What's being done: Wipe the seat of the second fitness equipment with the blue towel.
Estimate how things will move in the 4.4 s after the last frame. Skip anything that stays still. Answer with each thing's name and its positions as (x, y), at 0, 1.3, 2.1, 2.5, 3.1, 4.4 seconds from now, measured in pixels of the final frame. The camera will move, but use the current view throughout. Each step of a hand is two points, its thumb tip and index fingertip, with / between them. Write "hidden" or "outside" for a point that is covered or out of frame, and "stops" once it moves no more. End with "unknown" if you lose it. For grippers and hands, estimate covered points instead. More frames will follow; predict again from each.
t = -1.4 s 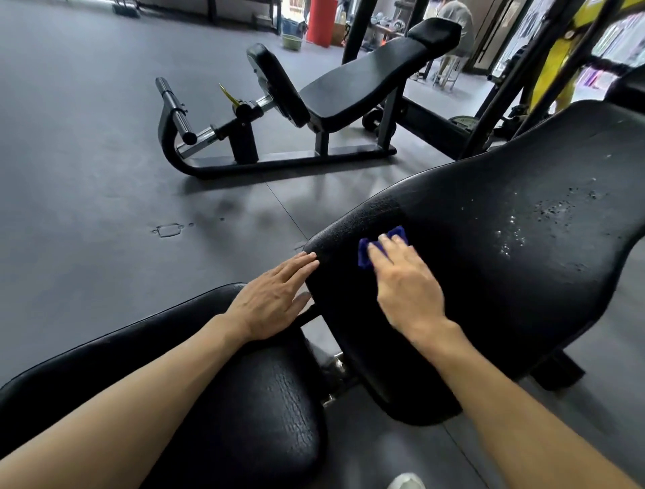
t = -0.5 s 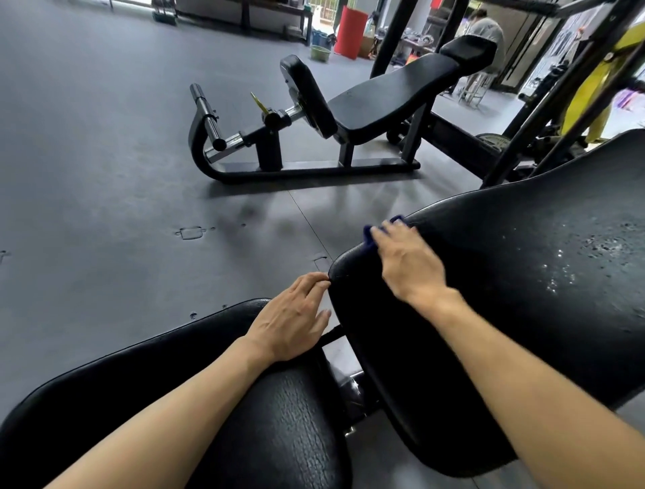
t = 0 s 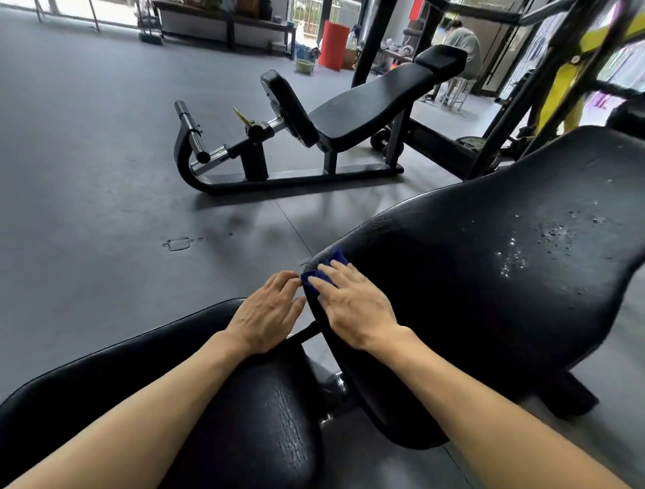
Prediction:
blue towel: (324, 271) (571, 289) (537, 359) (540, 327) (583, 283) (538, 269)
left hand: (304, 296)/(300, 285) (470, 345)/(451, 321) (475, 323)/(456, 290) (474, 324)/(457, 293) (485, 334)/(454, 287) (470, 326)/(459, 285)
right hand: (325, 298)/(316, 280) (584, 325)/(571, 308) (569, 361)/(528, 347) (557, 356)/(540, 343) (569, 301)/(586, 276) (534, 279)/(542, 264)

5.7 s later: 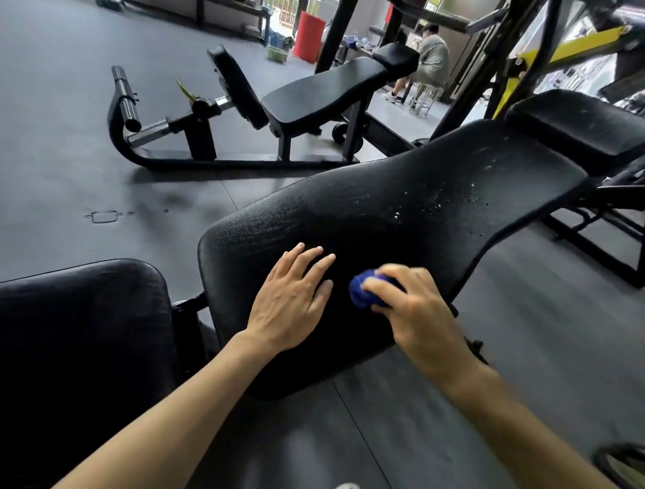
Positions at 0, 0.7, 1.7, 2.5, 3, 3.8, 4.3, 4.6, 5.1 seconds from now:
blue towel: (370, 288) (398, 252) (434, 219) (360, 215) (327, 216) (377, 176) (371, 169) (309, 194) (300, 187)
left hand: (329, 281)/(328, 254) (357, 253)/(354, 243) (357, 258)/(355, 242) (313, 233)/(299, 213) (309, 234)/(300, 213) (284, 228)/(283, 203) (284, 220)/(285, 206) (280, 212)/(273, 197) (279, 210)/(271, 193)
right hand: (379, 307)/(369, 284) (401, 264)/(397, 245) (434, 229)/(435, 214) (355, 229)/(360, 215) (325, 232)/(327, 220) (375, 183)/(378, 177) (370, 177)/(373, 169) (313, 204)/(306, 189) (306, 195)/(295, 184)

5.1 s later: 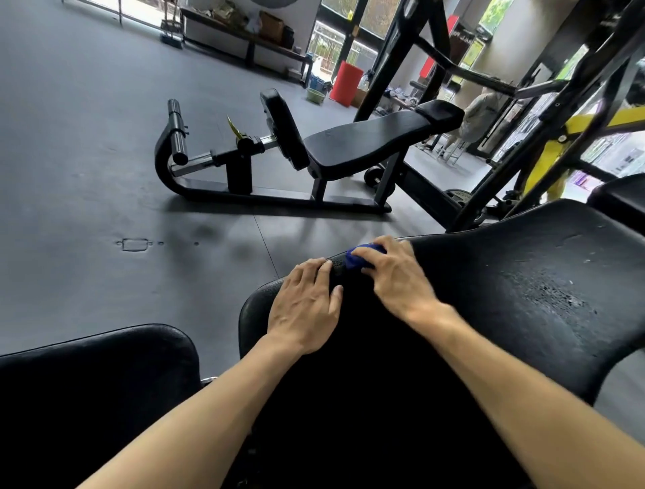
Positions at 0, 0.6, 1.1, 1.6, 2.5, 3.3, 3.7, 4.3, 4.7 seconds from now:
blue towel: (362, 257) (374, 296) (404, 300) (416, 283) (451, 277) (503, 352) (584, 406) (629, 313) (626, 310)
left hand: (339, 285)/(328, 260) (350, 302)/(347, 270) (356, 305)/(365, 283) (389, 300)/(384, 279) (420, 302)/(421, 276) (462, 356)/(460, 320) (533, 405)/(519, 360) (533, 337)/(526, 314) (529, 340)/(527, 315)
right hand: (367, 267)/(356, 253) (380, 316)/(368, 298) (412, 318)/(400, 301) (422, 297)/(412, 279) (455, 292)/(445, 276) (514, 379)/(501, 356) (585, 425)/(577, 403) (621, 327)/(629, 315) (618, 327)/(624, 312)

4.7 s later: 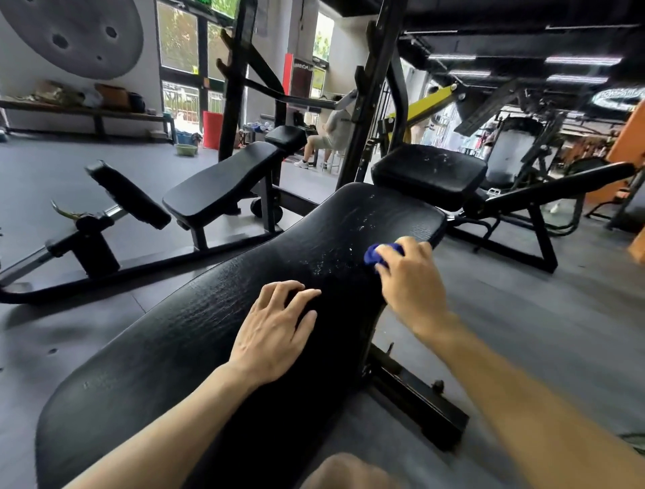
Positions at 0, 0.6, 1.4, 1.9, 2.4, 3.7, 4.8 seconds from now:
blue towel: (381, 255) (377, 250) (340, 256) (317, 253) (302, 263) (265, 245) (275, 236)
left hand: (314, 311)/(316, 290) (312, 312)/(313, 291) (294, 302)/(288, 293) (273, 281)/(272, 262) (270, 283)/(272, 261) (255, 280)/(248, 264) (274, 286)/(275, 270)
right hand: (382, 270)/(381, 257) (374, 263)/(377, 251) (339, 267)/(339, 255) (315, 265)/(317, 253) (302, 274)/(302, 263) (271, 250)/(259, 244) (282, 240)/(268, 235)

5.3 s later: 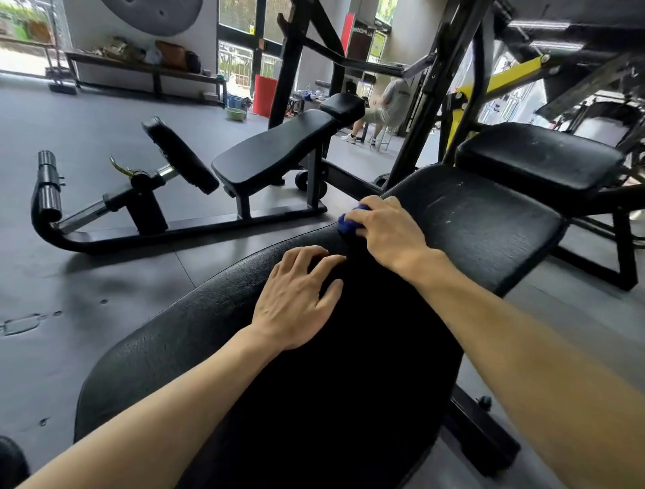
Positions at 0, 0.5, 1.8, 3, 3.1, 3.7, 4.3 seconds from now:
blue towel: (352, 220) (377, 231) (404, 321) (470, 269) (479, 249) (477, 228) (505, 201)
left hand: (339, 281)/(342, 256) (350, 294)/(364, 271) (335, 284)/(324, 256) (441, 262)/(443, 247) (449, 254)/(452, 236) (441, 255)/(441, 230) (417, 256)/(417, 232)
right hand: (360, 226)/(346, 215) (384, 247)/(378, 231) (417, 347)/(398, 324) (465, 286)/(464, 261) (482, 264)/(482, 243) (481, 243)/(480, 226) (503, 205)/(506, 194)

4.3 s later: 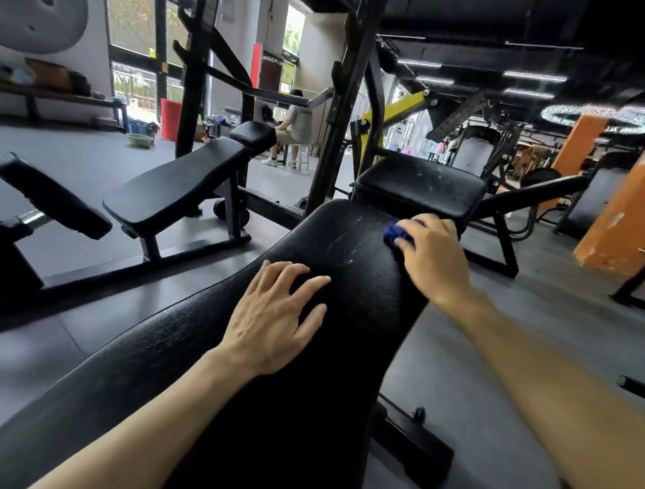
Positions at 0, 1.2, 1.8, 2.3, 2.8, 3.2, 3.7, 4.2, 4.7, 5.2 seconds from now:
blue towel: (400, 235) (321, 277) (315, 263) (309, 241) (303, 227) (281, 245) (341, 306) (337, 301) (346, 309) (339, 276)
left hand: (322, 305)/(322, 277) (309, 306)/(299, 284) (307, 304)/(289, 273) (277, 275)/(279, 259) (278, 275)/(271, 261) (272, 276)/(271, 262) (277, 288)/(286, 278) (303, 302)/(297, 285) (308, 296)/(315, 281) (320, 307)/(326, 289)
right hand: (399, 239)/(400, 228) (317, 290)/(315, 272) (317, 273)/(310, 258) (311, 250)/(304, 232) (307, 233)/(299, 221) (286, 251)/(275, 243) (356, 327)/(336, 310) (347, 322)/(329, 305) (355, 329)/(339, 311) (347, 291)/(334, 275)

